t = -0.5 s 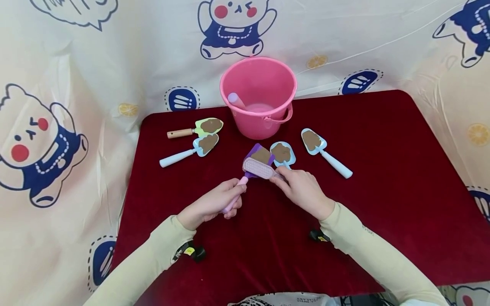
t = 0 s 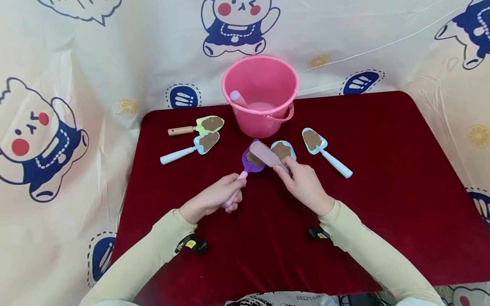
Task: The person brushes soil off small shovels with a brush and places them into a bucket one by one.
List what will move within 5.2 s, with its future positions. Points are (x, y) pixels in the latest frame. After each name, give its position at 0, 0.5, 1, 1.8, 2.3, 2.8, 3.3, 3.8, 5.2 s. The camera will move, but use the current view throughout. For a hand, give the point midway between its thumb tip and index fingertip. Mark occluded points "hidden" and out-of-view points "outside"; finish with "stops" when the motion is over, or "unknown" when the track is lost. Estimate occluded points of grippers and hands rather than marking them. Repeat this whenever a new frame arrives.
pink brush: (269, 157) (270, 160) (269, 166) (271, 172) (276, 166) (272, 174) (272, 171) (276, 170) (278, 168)
right hand: (270, 173) (274, 171) (273, 176) (275, 180) (281, 178) (275, 183) (277, 182) (280, 183) (281, 178)

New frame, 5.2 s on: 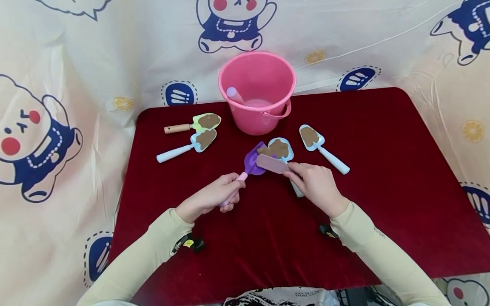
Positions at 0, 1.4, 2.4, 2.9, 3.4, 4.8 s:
purple shovel with pink handle: (250, 168) (250, 172) (249, 170) (249, 171) (247, 171) (232, 164)
left hand: (236, 187) (237, 190) (236, 188) (235, 190) (233, 189) (218, 185)

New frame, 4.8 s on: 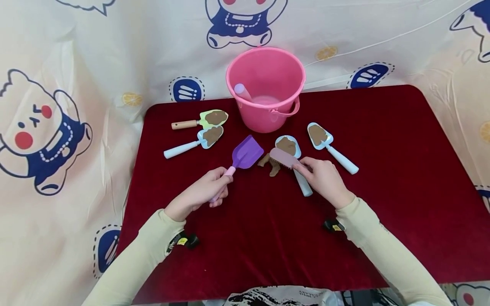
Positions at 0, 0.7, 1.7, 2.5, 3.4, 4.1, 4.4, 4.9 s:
purple shovel with pink handle: (239, 162) (243, 157) (251, 164) (259, 173) (260, 177) (258, 172) stops
pink brush: (288, 160) (297, 152) (277, 162) (277, 162) (276, 165) (277, 161) (280, 158) (274, 165)
left hand: (224, 182) (228, 174) (239, 179) (244, 186) (241, 189) (242, 184) stops
right hand: (288, 168) (299, 162) (283, 172) (280, 172) (279, 173) (280, 169) (281, 168) (278, 172)

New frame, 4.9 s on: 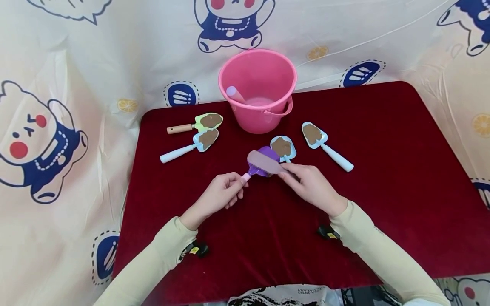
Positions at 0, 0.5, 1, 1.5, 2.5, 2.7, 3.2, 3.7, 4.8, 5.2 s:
purple shovel with pink handle: (253, 171) (257, 169) (254, 166) (254, 165) (260, 172) (261, 171) (260, 172) (253, 154) (254, 85) (258, 81)
pink brush: (268, 165) (285, 152) (278, 158) (274, 165) (281, 151) (285, 147) (287, 148) (296, 153) (289, 172) (289, 173)
left hand: (239, 184) (242, 183) (241, 183) (243, 183) (245, 185) (245, 186) (245, 187) (234, 173) (233, 93) (240, 84)
right hand: (272, 172) (286, 162) (280, 168) (279, 172) (284, 160) (287, 157) (290, 158) (299, 165) (291, 183) (292, 185)

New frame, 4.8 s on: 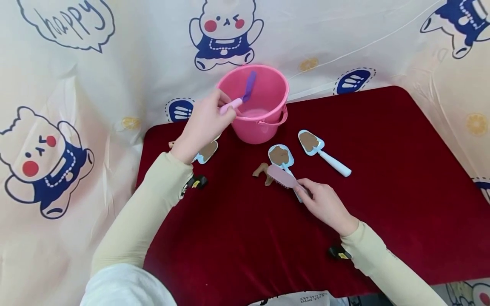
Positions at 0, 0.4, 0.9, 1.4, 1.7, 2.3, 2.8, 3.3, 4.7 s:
purple shovel with pink handle: (245, 97) (249, 94) (249, 105) (249, 107) (249, 105) (243, 107) (238, 109) stops
pink brush: (285, 178) (285, 179) (286, 180) (287, 180) (288, 181) (281, 185) (269, 197) (270, 190) (306, 167)
left hand: (226, 105) (233, 97) (240, 93) (243, 102) (246, 102) (236, 101) (225, 114) (235, 107) (287, 190)
right hand: (287, 189) (288, 190) (289, 191) (291, 193) (290, 193) (286, 198) (273, 206) (272, 200) (308, 179)

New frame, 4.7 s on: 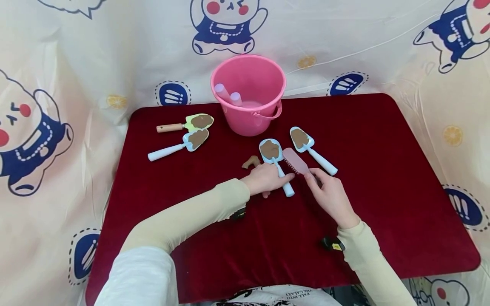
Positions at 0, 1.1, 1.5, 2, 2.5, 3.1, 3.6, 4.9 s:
pink brush: (298, 163) (297, 164) (286, 160) (262, 159) (260, 155) (262, 158) (267, 150) (272, 152)
light blue shovel with rounded blade: (274, 159) (272, 161) (266, 154) (254, 155) (251, 154) (252, 157) stops
left hand: (277, 184) (259, 179) (249, 176) (238, 180) stops
right hand: (299, 174) (298, 175) (288, 171) (265, 168) (263, 162) (265, 164) (268, 162) (272, 160)

